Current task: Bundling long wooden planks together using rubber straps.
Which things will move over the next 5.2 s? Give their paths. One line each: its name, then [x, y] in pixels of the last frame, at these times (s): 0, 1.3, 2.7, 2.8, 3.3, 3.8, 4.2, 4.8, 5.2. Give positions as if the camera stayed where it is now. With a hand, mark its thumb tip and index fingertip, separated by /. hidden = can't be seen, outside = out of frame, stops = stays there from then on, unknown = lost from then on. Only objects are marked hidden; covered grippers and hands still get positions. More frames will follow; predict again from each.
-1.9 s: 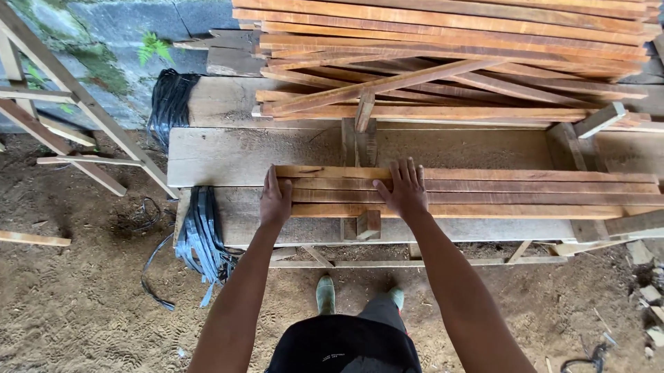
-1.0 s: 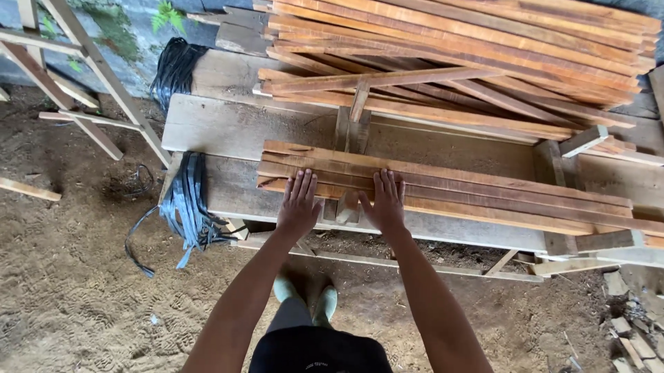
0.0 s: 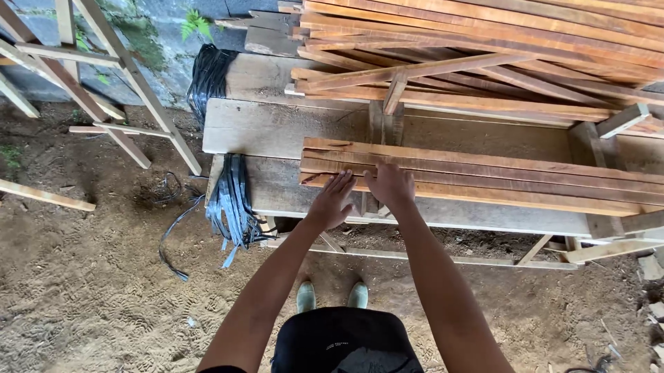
black rubber strap: hidden [236, 169] [330, 146] [347, 155] [387, 169] [377, 182] [383, 172] [410, 165] [414, 166]
left hand: [352, 207]/[357, 178] [238, 174]/[245, 167] [318, 167]/[334, 154] [332, 178]/[347, 165] [365, 196]/[373, 187] [351, 162]/[359, 169] [326, 157]/[331, 166] [342, 155]/[342, 159] [414, 166]/[412, 165]
right hand: [368, 170]/[380, 167] [368, 167]/[378, 170] [359, 169]/[368, 184] [355, 169]/[359, 188] [386, 165]/[377, 174] [396, 186]/[391, 194] [442, 188]/[437, 191] [489, 180]/[487, 175] [456, 172]/[458, 154]

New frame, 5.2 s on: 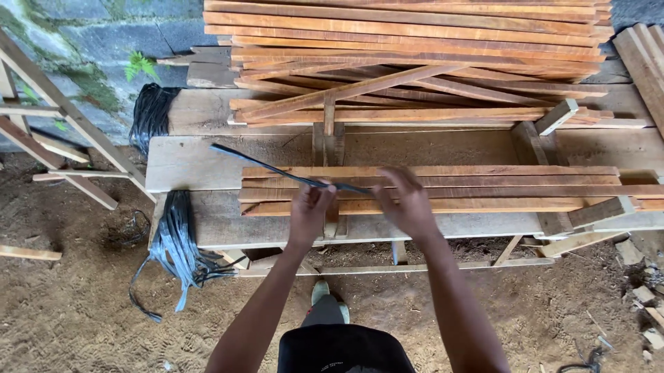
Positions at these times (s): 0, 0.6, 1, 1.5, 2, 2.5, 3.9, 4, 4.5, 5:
black rubber strap: [332, 186] [335, 164] [346, 150] [365, 129] [370, 131] [375, 131] [378, 134] [379, 133] [389, 131] [391, 135]
left hand: [332, 186]/[330, 185] [322, 158]/[327, 159] [337, 155]/[337, 146] [335, 132]/[337, 127] [316, 126]/[319, 122] [305, 124]/[307, 121] [366, 134]/[367, 131] [364, 132]/[366, 129] [356, 131]/[356, 128] [351, 142]/[350, 142]
right hand: [378, 187]/[377, 170] [346, 170]/[345, 165] [367, 156]/[360, 153] [408, 131]/[416, 147] [440, 135]/[439, 143] [463, 139]/[463, 140] [389, 136]/[383, 134] [392, 136]/[388, 134] [418, 135]/[415, 132] [416, 132]/[412, 128]

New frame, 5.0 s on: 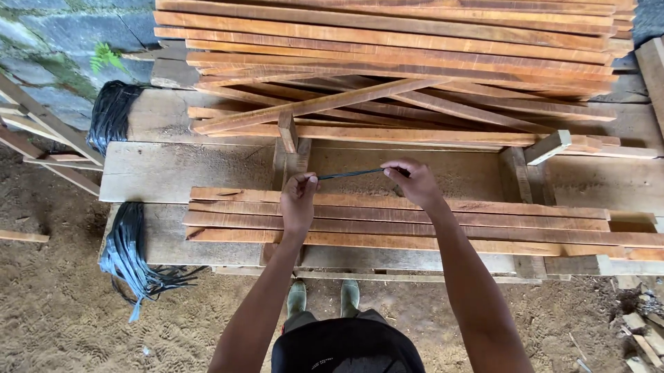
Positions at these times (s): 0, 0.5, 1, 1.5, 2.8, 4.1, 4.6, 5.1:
black rubber strap: [358, 173] [384, 159] [378, 172] [373, 181] [370, 224] [316, 216] [322, 210] [319, 208]
left hand: [313, 178]/[313, 176] [339, 220]/[333, 207] [341, 273]/[348, 266] [353, 243]/[350, 237] [332, 271]/[341, 272] [313, 238]/[321, 236] [319, 187]/[326, 179] [311, 179]/[320, 171]
right hand: [386, 172]/[382, 167] [393, 162]/[390, 157] [384, 172]/[381, 169] [381, 181]/[373, 185] [368, 238]/[370, 221] [321, 217]/[318, 209] [327, 199]/[326, 192] [332, 200]/[330, 198]

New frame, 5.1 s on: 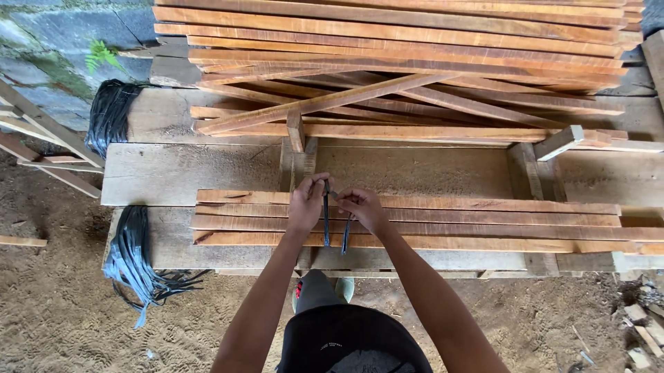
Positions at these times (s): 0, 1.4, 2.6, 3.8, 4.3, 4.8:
black rubber strap: [328, 210] [328, 203] [326, 201] [326, 197] [329, 193] [332, 195]
left hand: [320, 182]/[329, 174] [319, 182]/[329, 182] [320, 190]/[327, 187] [324, 188]/[327, 186] [327, 190]/[329, 185] [336, 196]/[334, 194]
right hand: [341, 201]/[338, 200] [351, 188]/[348, 185] [341, 178]/[339, 181] [334, 168]/[336, 167] [336, 184]/[336, 182] [340, 185]/[338, 182]

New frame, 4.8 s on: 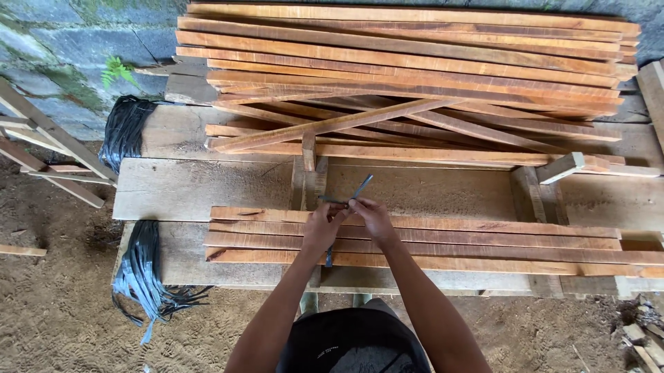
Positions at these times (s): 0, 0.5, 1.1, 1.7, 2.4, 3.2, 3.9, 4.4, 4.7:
left hand: [345, 211]/[342, 209] [342, 212]/[343, 220] [347, 215]/[343, 228] [328, 200]/[336, 199] [336, 203]/[340, 198] [338, 207]/[338, 207] [331, 209]/[334, 209] stops
right hand: [349, 200]/[346, 198] [350, 217]/[355, 219] [350, 210]/[343, 205] [344, 212]/[340, 209] [344, 199]/[343, 193] [346, 206]/[346, 201] [347, 193]/[348, 199] [341, 203]/[343, 200] [341, 203]/[344, 205]

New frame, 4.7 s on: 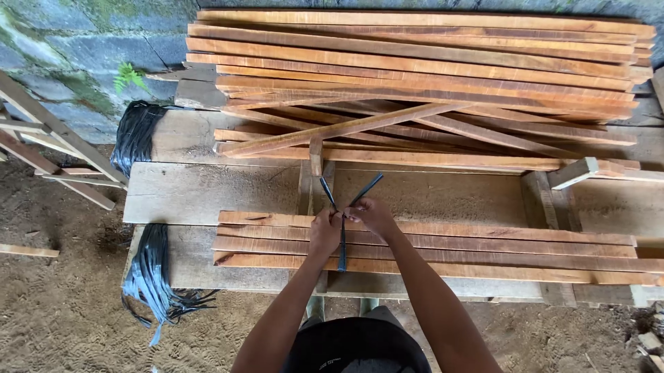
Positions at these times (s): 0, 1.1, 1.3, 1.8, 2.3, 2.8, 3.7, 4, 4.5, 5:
left hand: [336, 214]/[337, 215] [338, 226]/[335, 227] [337, 222]/[334, 225] [336, 211]/[341, 215] [331, 227]/[339, 230] [330, 227]/[338, 229] [325, 224]/[332, 234] [330, 228]/[340, 230] stops
right hand: [347, 212]/[349, 214] [351, 207]/[353, 210] [349, 208]/[351, 208] [348, 204]/[350, 205] [349, 204]/[351, 204] [350, 203]/[351, 203] [344, 183]/[343, 192] [340, 182]/[339, 194] [339, 181]/[341, 192] [339, 186]/[342, 197]

